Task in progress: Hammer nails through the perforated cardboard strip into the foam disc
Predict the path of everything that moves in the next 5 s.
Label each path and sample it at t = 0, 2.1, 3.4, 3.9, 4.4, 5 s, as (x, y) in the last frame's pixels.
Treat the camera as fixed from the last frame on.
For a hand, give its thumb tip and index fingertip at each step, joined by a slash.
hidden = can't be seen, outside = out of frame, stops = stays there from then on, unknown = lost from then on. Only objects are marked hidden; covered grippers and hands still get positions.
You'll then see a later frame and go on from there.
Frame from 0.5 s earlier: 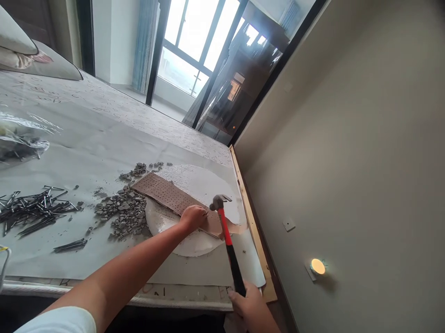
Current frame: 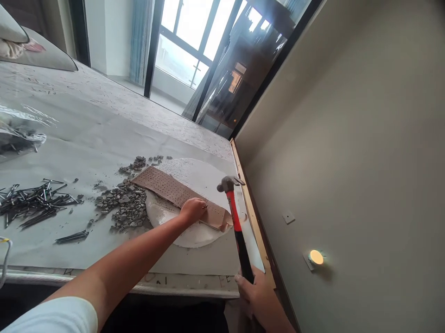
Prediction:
red and black claw hammer: (239, 236) hidden hidden hidden (255, 286) (248, 241)
metal nail: hidden (77, 242) hidden hidden (211, 207) (210, 210)
left hand: (205, 210)/(204, 215) (69, 243)/(75, 243) (213, 200)/(206, 206) (214, 201)/(206, 208) (214, 205)/(206, 209) (213, 207)/(206, 211)

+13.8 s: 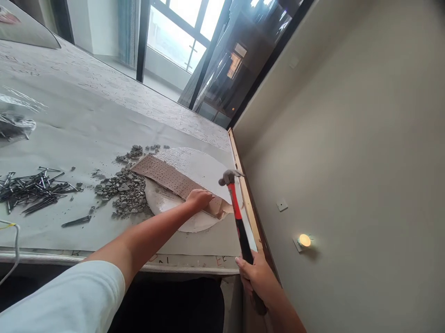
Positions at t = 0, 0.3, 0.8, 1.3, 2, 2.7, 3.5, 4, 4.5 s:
red and black claw hammer: (241, 228) (242, 228) (233, 233) (238, 228) (240, 224) (240, 226) (240, 227) (228, 238) (218, 250)
metal nail: (212, 196) (213, 195) (210, 196) (211, 197) (211, 195) (206, 191) (202, 186) hidden hidden
left hand: (214, 199)/(209, 200) (214, 199)/(209, 200) (215, 200)/(208, 202) (212, 203)/(209, 206) (213, 202)/(207, 205) (204, 192)/(203, 199) (200, 188)/(195, 190) (203, 190)/(198, 193) (138, 242)/(140, 245)

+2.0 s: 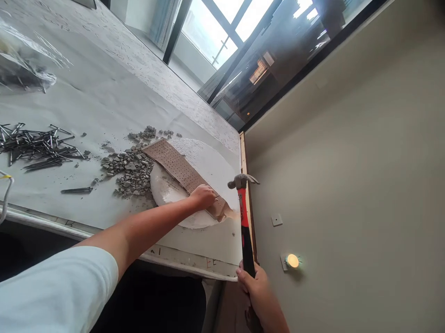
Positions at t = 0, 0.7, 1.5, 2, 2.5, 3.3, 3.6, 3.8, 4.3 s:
red and black claw hammer: (245, 233) (245, 235) (244, 237) (227, 244) (214, 254) (212, 255) (213, 251) (213, 253) (218, 249)
metal nail: (216, 195) (213, 190) (211, 184) hidden hidden hidden hidden hidden hidden
metal nail: hidden hidden hidden hidden hidden (69, 196) (88, 182) (122, 192) (214, 190)
left hand: (217, 202)/(210, 205) (210, 190)/(208, 197) (208, 185)/(203, 187) (211, 188)/(205, 190) (137, 227)/(138, 230) (62, 196)/(64, 199) (90, 187)/(92, 185) (130, 194)/(121, 195) (220, 193)/(209, 193)

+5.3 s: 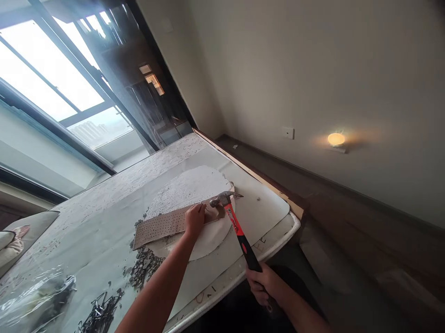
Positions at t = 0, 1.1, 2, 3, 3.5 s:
red and black claw hammer: (243, 240) (223, 219) (222, 236) hidden hidden
left hand: (204, 205)/(205, 213) (206, 210)/(209, 216) (208, 214)/(210, 218) (200, 215)/(203, 215) (194, 222)/(198, 222)
right hand: (245, 270)/(254, 281) (228, 255)/(245, 253) (232, 266)/(251, 261) unknown

